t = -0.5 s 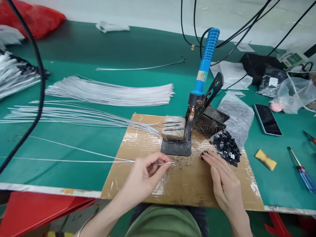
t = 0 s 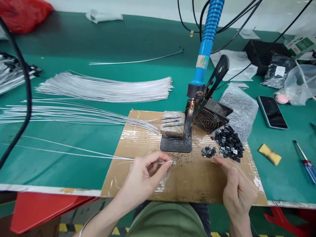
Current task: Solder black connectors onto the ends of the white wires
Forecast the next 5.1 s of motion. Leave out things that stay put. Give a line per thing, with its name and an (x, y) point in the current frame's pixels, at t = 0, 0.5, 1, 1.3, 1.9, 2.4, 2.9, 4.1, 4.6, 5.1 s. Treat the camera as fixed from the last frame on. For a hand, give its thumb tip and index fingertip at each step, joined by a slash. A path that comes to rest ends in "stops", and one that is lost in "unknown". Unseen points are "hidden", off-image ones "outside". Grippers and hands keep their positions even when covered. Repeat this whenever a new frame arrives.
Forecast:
pair of white wires: (99, 155) (101, 154) (98, 154) (99, 155) (101, 155) (104, 155) (108, 154) (111, 152) (111, 151) (112, 147)
thin solder wire: hidden (230, 195) (227, 184) (226, 183) (221, 178) (202, 173) (202, 173) (207, 176) (203, 180) (202, 179)
small black connector: hidden hidden (208, 154) (207, 152) (200, 163) (181, 163) (179, 162) (182, 159) (183, 156) (183, 152)
left hand: (170, 161)/(170, 167) (169, 162)/(169, 166) (168, 161)/(169, 166) (169, 162)/(170, 167) (170, 162)/(170, 168) (172, 162)/(172, 167) (174, 162)/(175, 167) (179, 158)/(178, 163) (178, 156)/(178, 161) (178, 151)/(178, 157)
right hand: (231, 169)/(216, 159) (206, 157)/(205, 154) (209, 158)/(210, 156) (209, 157)/(207, 154) (201, 160)/(198, 158) (183, 160)/(180, 161) (182, 160)/(179, 160) (198, 161)/(189, 155) (195, 168)/(189, 158) (192, 161)/(191, 164)

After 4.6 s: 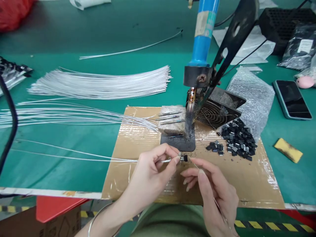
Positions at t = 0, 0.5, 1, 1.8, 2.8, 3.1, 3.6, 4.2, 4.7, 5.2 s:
pair of white wires: (98, 158) (99, 154) (99, 149) (98, 143) stops
thin solder wire: (210, 189) (208, 185) (209, 177) (210, 172) (212, 173) (212, 173) (210, 173) stops
small black connector: (185, 158) (185, 154) (185, 148) (186, 142) stops
left hand: (179, 158)/(179, 164) (179, 153)/(180, 159) (180, 148)/(181, 154) (180, 140)/(181, 144) (180, 141)/(182, 145) (180, 142)/(181, 146) stops
right hand: (200, 172)/(192, 162) (195, 163)/(195, 167) (195, 158)/(197, 170) (195, 152)/(198, 160) (195, 153)/(199, 162) (195, 153)/(199, 162) (195, 152)/(198, 161) stops

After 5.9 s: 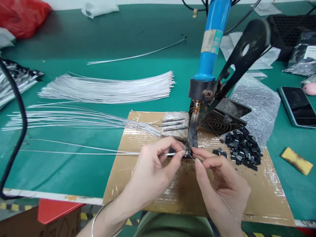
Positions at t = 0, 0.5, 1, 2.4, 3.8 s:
thin solder wire: (213, 186) (212, 187) (212, 187) (210, 191) (209, 192)

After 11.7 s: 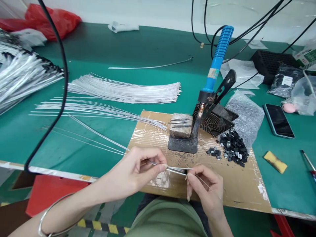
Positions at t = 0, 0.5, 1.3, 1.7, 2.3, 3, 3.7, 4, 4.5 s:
pair of white wires: (124, 149) (123, 150) (126, 141) (129, 141) (131, 140) (131, 143) (134, 138) (134, 138) (135, 134)
thin solder wire: (203, 182) (202, 180) (229, 184) (230, 184) (237, 178) (219, 170) (210, 169) stops
small black connector: hidden hidden hidden hidden (215, 154) (198, 157) (188, 155) (190, 154) (190, 149)
left hand: (169, 166)/(161, 176) (168, 169)/(164, 178) (182, 160)/(179, 168) (182, 160)/(179, 166) (182, 157)/(181, 165) (182, 154)/(180, 161) (186, 153)/(185, 160) (186, 152)/(185, 159) (186, 148)/(185, 154)
right hand: (189, 173)/(188, 182) (188, 172)/(189, 185) (208, 153)/(207, 150) (208, 153)/(209, 154) (216, 154)/(217, 155) (200, 154)/(198, 154) (191, 154)/(188, 152) (200, 153)/(190, 150) (206, 156)/(204, 168)

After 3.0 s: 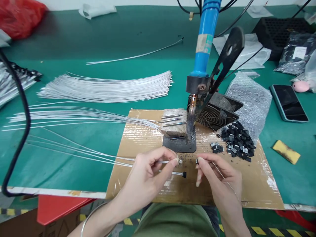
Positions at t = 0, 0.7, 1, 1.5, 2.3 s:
pair of white wires: (109, 156) (110, 151) (111, 150) (111, 145) (112, 139)
thin solder wire: (223, 177) (211, 177) (213, 182) (212, 177) (214, 174)
small black connector: (197, 161) (184, 161) (187, 159) (187, 153) (187, 144)
left hand: (177, 159)/(176, 167) (181, 159)/(181, 168) (182, 157)/(180, 166) (181, 152)/(181, 159) (183, 143)/(184, 149)
right hand: (199, 158)/(196, 158) (187, 159)/(184, 157) (199, 157)/(186, 153) (207, 159)/(205, 173) (198, 154)/(201, 163)

